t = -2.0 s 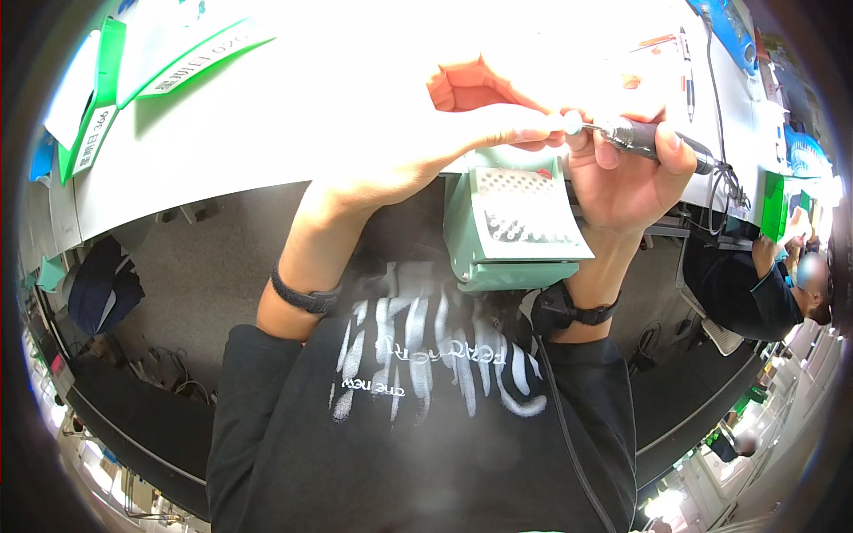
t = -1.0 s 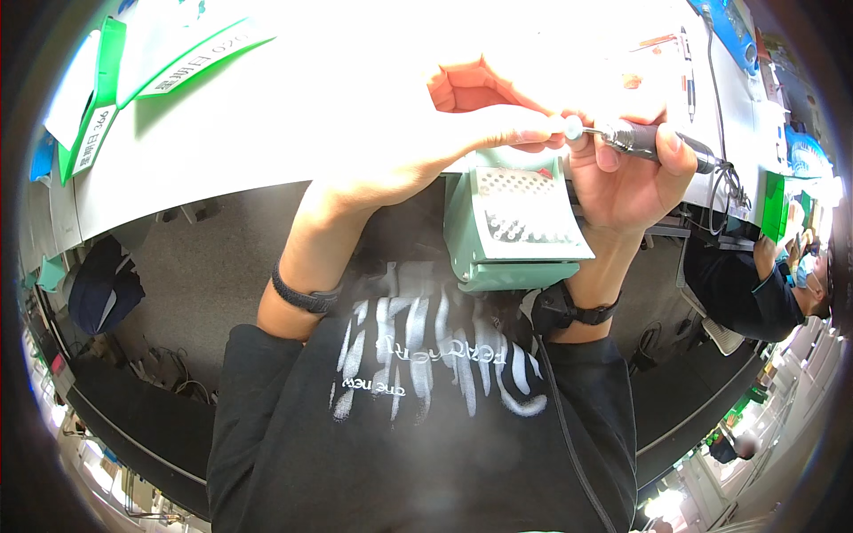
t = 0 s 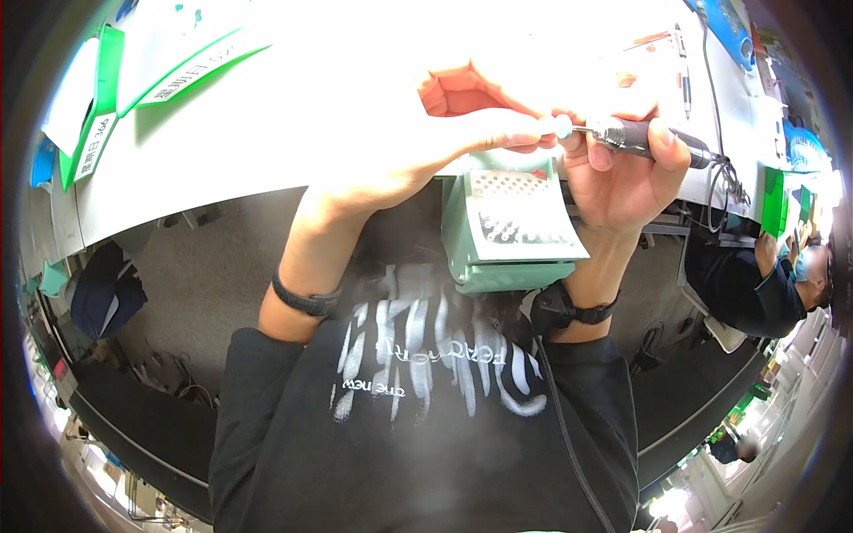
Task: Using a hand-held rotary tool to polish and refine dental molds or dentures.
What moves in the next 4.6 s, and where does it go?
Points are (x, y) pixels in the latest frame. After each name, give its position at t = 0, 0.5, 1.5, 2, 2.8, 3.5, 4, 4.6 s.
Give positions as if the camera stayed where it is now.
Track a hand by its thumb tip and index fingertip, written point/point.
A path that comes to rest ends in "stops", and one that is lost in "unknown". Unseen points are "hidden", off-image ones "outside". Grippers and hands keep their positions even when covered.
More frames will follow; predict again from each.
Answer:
black rotary handpiece: (638, 137) (683, 158) (719, 145) (708, 139) (719, 145) stops
piece of red articulating paper: (626, 80) (626, 80) (626, 80) (626, 80) (645, 85) (602, 94) (449, 34) (418, 33)
left hand: (526, 132)/(523, 113) (465, 67)/(460, 30) (514, 23)/(503, 12) (501, 37)/(491, 21) (450, 58)/(453, 23) (596, 118)/(591, 67) (440, 41)/(444, 1) (421, 32)/(422, 7)
right hand: (671, 136)/(642, 94) (717, 158)/(684, 154) (716, 133)/(707, 142) (706, 122)/(713, 131) (647, 97)/(656, 80) (621, 112)/(603, 104) (620, 250)/(614, 249) (558, 160)/(607, 143)

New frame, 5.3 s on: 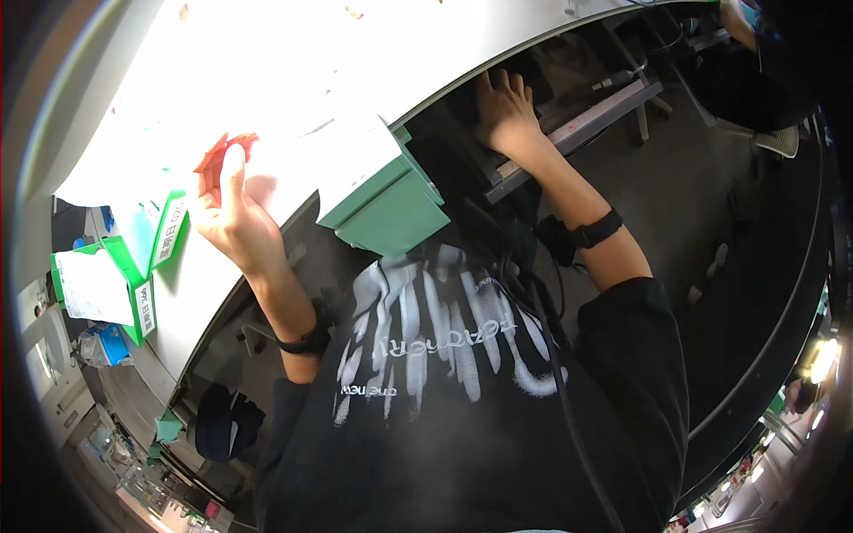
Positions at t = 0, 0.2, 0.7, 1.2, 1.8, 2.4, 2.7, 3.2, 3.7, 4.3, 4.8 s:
piece of red articulating paper: (243, 143) (241, 142) (239, 147) (237, 142) (284, 125) (285, 92) (282, 93) (295, 92) stops
left hand: (233, 152)/(227, 138) (230, 152)/(223, 138) (227, 150)/(220, 137) (228, 147)/(220, 134) (292, 143)/(259, 109) (277, 125)/(269, 111) (271, 123)/(269, 116) (267, 123)/(265, 112) (277, 120)/(276, 115) (278, 110)/(278, 109) (274, 116)/(274, 118)
right hand: (480, 119)/(486, 68) (484, 120)/(490, 63) (493, 126)/(500, 72) (487, 120)/(502, 68) (333, 119)/(332, 101) (289, 118)/(299, 104) (281, 116)/(294, 106) (306, 109)/(308, 101) (294, 109)/(301, 98) (302, 109)/(310, 99) (301, 114)/(301, 103)

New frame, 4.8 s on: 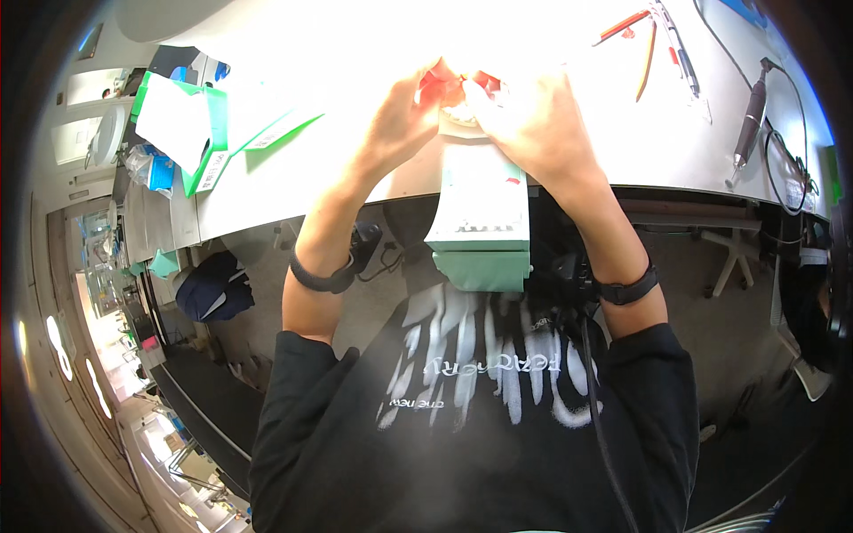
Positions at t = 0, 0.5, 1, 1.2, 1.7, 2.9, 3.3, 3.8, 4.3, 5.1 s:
black rotary handpiece: (750, 121) (750, 121) (750, 121) (750, 121) (750, 121) (750, 121) (776, 127) (694, 129) (633, 136) (619, 131)
small white dental crown: hidden hidden hidden hidden hidden hidden (499, 110) (510, 122) (509, 132) (514, 132)
left hand: (457, 85)/(455, 85) (457, 88)/(463, 85) (462, 98)/(467, 90) (463, 94)/(467, 85) (459, 85)/(450, 82) (457, 137)/(475, 119) (469, 131)/(492, 109) (489, 144)/(499, 123) (496, 141)/(503, 124) (483, 144)/(492, 130)
right hand: (484, 101)/(487, 89) (481, 91)/(491, 87) (489, 100)/(494, 90) (489, 87)/(495, 77) (481, 87)/(490, 79) (640, 79)/(659, 62) (767, 125)/(789, 138) (740, 134)/(683, 86) (648, 138)/(610, 108) (636, 131)/(600, 106)

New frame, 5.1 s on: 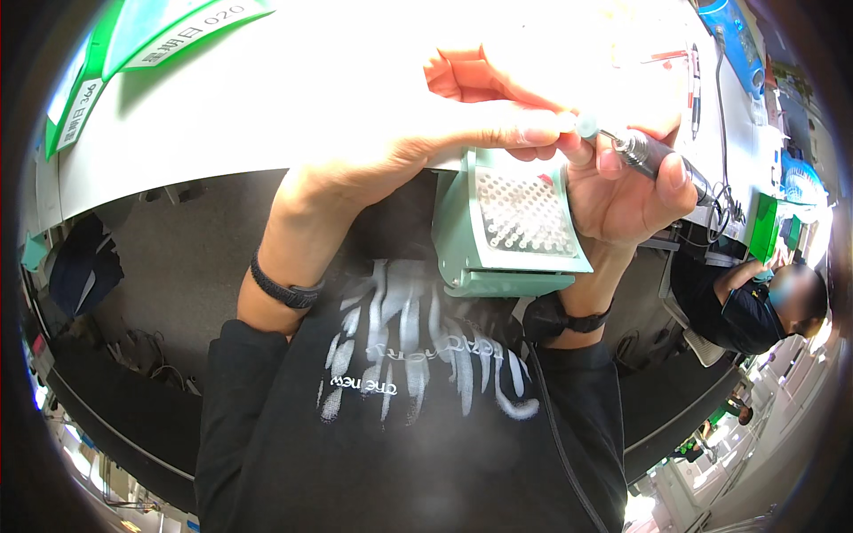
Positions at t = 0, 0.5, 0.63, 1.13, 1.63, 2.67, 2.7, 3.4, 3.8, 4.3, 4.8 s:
left hand: (525, 121)/(527, 103) (533, 129)/(537, 105) (527, 126)/(531, 102) (527, 124)/(527, 102) (528, 124)/(530, 105) (530, 126)/(535, 105) (527, 124)/(533, 104) (530, 124)/(533, 104) (535, 123)/(536, 107) (536, 126)/(536, 107) (539, 128)/(546, 105)
right hand: (676, 171)/(656, 133) (678, 169)/(656, 121) (679, 169)/(660, 118) (675, 168)/(654, 130) (669, 164)/(649, 128) (665, 155)/(645, 123) stops

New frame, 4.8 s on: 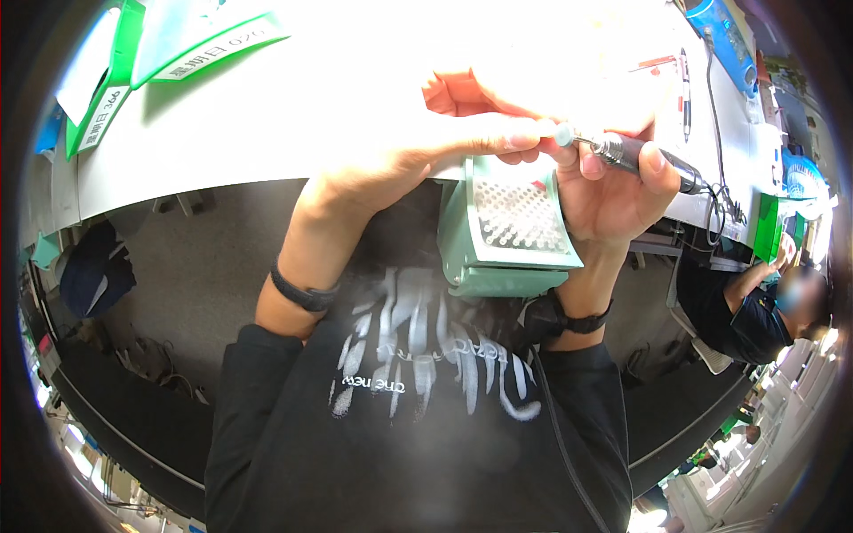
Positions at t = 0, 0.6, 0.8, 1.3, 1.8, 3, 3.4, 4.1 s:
black rotary handpiece: (638, 157) (733, 207) (728, 212) (707, 169) hidden hidden hidden (710, 178)
white plaster dental model: hidden (504, 99) (504, 99) (504, 99) (495, 86) (575, 149) hidden hidden
left hand: (530, 138)/(538, 118) (465, 81)/(467, 58) (453, 89)/(439, 78) (455, 75)/(460, 40) (453, 109)/(498, 81) (512, 165)/(493, 61) unknown
right hand: (651, 152)/(628, 129) (731, 189)/(725, 204) (730, 189)/(722, 190) (699, 157)/(716, 162) (693, 154)/(711, 139) (588, 174)/(648, 116) (564, 335)/(557, 330) (473, 340)/(463, 338)

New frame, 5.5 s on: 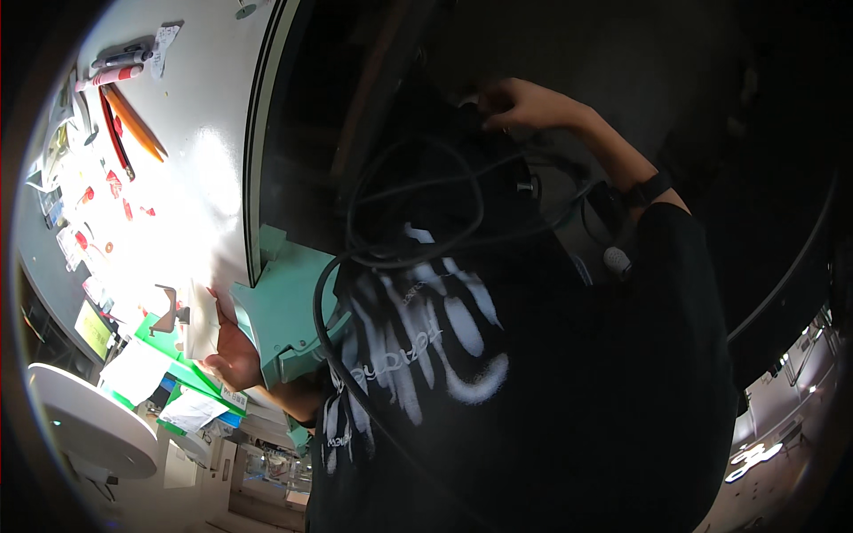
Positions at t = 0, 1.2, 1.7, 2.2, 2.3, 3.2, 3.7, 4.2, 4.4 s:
white plaster dental model: hidden hidden (202, 311) (204, 299) (198, 305) (214, 316) (209, 290) (196, 299) (190, 301)
right hand: (490, 127)/(483, 106) (513, 113)/(503, 104) (498, 80)/(523, 72) (196, 314)/(153, 296) (216, 306)/(164, 288) (212, 307)/(176, 310) (133, 193)/(119, 190) (109, 190)/(102, 185) (131, 201)/(121, 196)

